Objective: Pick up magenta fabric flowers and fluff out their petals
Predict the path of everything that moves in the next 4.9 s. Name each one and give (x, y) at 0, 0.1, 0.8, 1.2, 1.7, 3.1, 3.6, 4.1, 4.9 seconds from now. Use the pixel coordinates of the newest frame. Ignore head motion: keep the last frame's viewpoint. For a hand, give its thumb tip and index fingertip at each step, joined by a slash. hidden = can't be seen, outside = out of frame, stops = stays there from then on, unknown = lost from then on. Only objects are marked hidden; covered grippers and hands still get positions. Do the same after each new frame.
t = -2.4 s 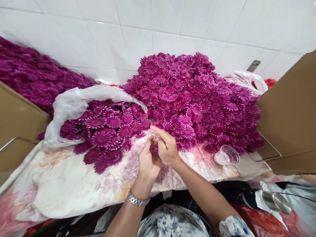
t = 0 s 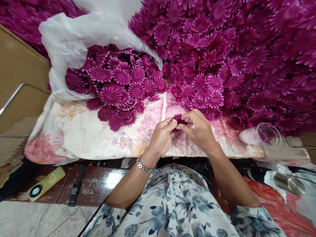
stack of magenta fabric flowers: (178, 122) (179, 123) (182, 122) (184, 120) (182, 120) (180, 114) (180, 117) (179, 116) (177, 117)
left hand: (182, 120)/(181, 121) (184, 125)/(183, 122) (187, 121)/(187, 120) (186, 120)/(186, 119) (184, 120)/(184, 122) (178, 114)/(179, 113) (180, 116)/(181, 115) stops
right hand: (179, 124)/(182, 123) (180, 123)/(183, 124) (189, 118)/(187, 121) (195, 112)/(191, 115) (189, 115)/(187, 119) (180, 114)/(181, 111) (198, 101)/(196, 104) (199, 101)/(199, 102) (238, 86)/(235, 83)

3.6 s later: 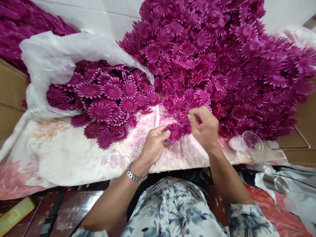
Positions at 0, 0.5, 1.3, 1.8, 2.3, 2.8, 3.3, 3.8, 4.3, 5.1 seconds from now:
stack of magenta fabric flowers: (174, 132) (173, 130) (171, 131) (173, 131) (170, 132) (172, 129) (170, 130) (170, 128) (168, 127) (167, 131)
left hand: (175, 131)/(175, 129) (174, 129)/(174, 128) (175, 130)/(175, 128) (176, 130)/(174, 128) (175, 129)/(173, 126) (166, 124)/(169, 128) (170, 129)/(171, 129) (170, 127)/(170, 129) (168, 125)/(169, 122) (166, 128)/(165, 135)
right hand: (190, 116)/(189, 118) (191, 116)/(191, 116) (223, 101)/(220, 99) (207, 104)/(206, 104) (176, 126)/(174, 126) (175, 126)/(176, 122) (199, 96)/(200, 94) (176, 116)/(178, 121) (175, 121)/(174, 125) (177, 123)/(177, 128)

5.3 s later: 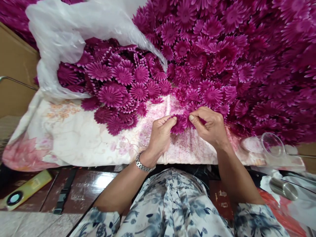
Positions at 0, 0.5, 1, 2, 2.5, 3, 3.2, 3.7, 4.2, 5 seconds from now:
stack of magenta fabric flowers: (179, 123) (178, 124) (177, 126) (176, 122) (178, 126) (179, 130) (174, 127) (176, 126) (174, 127) (176, 124)
magenta fabric flower: hidden hidden hidden hidden hidden (188, 123) (192, 120) (189, 129) (196, 122) hidden
left hand: (179, 118)/(178, 125) (182, 123)/(183, 123) (180, 124)/(181, 124) (178, 119)/(177, 119) (181, 125)/(185, 124) (181, 130)/(188, 129) (178, 124)/(182, 121) (186, 124)/(188, 121) (180, 121)/(182, 123) (178, 120)/(179, 109)
right hand: (192, 116)/(191, 122) (191, 117)/(190, 122) (192, 118)/(191, 123) (188, 118)/(189, 123) (191, 121)/(188, 124) (191, 120)/(192, 123) (195, 118)/(197, 123) (189, 121)/(195, 129) (195, 126)/(198, 125) (233, 85)/(239, 79)

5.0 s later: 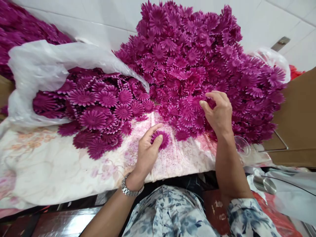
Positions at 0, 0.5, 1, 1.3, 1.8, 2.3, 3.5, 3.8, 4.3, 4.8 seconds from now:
stack of magenta fabric flowers: (160, 139) (161, 138) (164, 142) (168, 148) (171, 150) (166, 151) stops
left hand: (162, 135)/(161, 125) (164, 134)/(161, 128) (165, 138)/(161, 132) (170, 147)/(168, 139) (177, 154)/(175, 144) (168, 149)/(166, 142) (166, 150)/(165, 144) (165, 149)/(165, 143) (163, 148)/(164, 144) (164, 149)/(164, 147)
right hand: (201, 102)/(204, 98) (196, 109)/(196, 104) (175, 141)/(175, 135) (172, 148)/(174, 142) (172, 151)/(175, 151) (173, 138)/(174, 132) (175, 122)/(177, 120) (163, 149)/(165, 152) (171, 131)/(173, 126) (167, 139)/(166, 143)

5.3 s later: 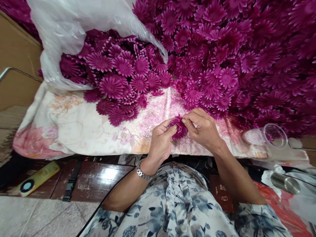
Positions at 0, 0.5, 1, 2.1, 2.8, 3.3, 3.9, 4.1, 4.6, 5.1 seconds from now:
stack of magenta fabric flowers: (179, 127) (180, 128) (180, 129) (177, 133) (179, 129) (175, 130) (174, 127) (167, 122) (168, 121) (171, 115)
magenta fabric flower: hidden hidden hidden (191, 120) (193, 125) (195, 124) (192, 127) (196, 126) (195, 118) hidden
magenta fabric flower: hidden hidden hidden hidden hidden hidden hidden (178, 115) (181, 114) (184, 97)
left hand: (182, 125)/(179, 119) (181, 127)/(181, 123) (180, 126)/(178, 123) (181, 124)/(182, 126) (191, 127)/(192, 129) (186, 126)/(187, 119) (184, 123)/(184, 125) (177, 119)/(176, 122) (181, 116)/(182, 119) (175, 114)/(172, 100)
right hand: (185, 119)/(183, 123) (197, 96)/(197, 92) (186, 116)/(186, 122) (195, 120)/(195, 119) (193, 125)/(194, 125) (196, 120)/(200, 128) (194, 128)/(195, 128) (199, 124)/(201, 126) (199, 113)/(200, 119) (208, 109)/(204, 102)

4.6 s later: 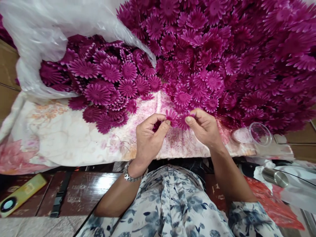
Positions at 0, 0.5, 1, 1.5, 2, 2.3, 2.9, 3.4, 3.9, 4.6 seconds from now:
stack of magenta fabric flowers: (157, 126) (160, 120) (167, 124) (169, 128) (170, 130) (164, 129) (163, 124) (166, 125) (168, 109) (164, 104)
magenta fabric flower: (171, 117) (173, 101) (173, 101) (173, 101) (173, 101) (173, 101) (173, 101) (173, 101) hidden hidden
left hand: (169, 121)/(170, 123) (164, 118)/(160, 104) (171, 126)/(165, 121) (174, 133)/(174, 126) (170, 131)/(169, 132) (166, 128)/(169, 127) (163, 124)/(165, 123) (167, 124)/(168, 125) (169, 104)/(168, 105) (163, 101)/(163, 104)
right hand: (187, 116)/(189, 122) (196, 112)/(191, 105) (178, 130)/(178, 128) (174, 128)/(173, 129) (192, 90)/(188, 90) (166, 127)/(170, 129) (178, 98)/(179, 95) (184, 96)/(185, 104) (170, 108)/(174, 108) (171, 98)/(173, 97)

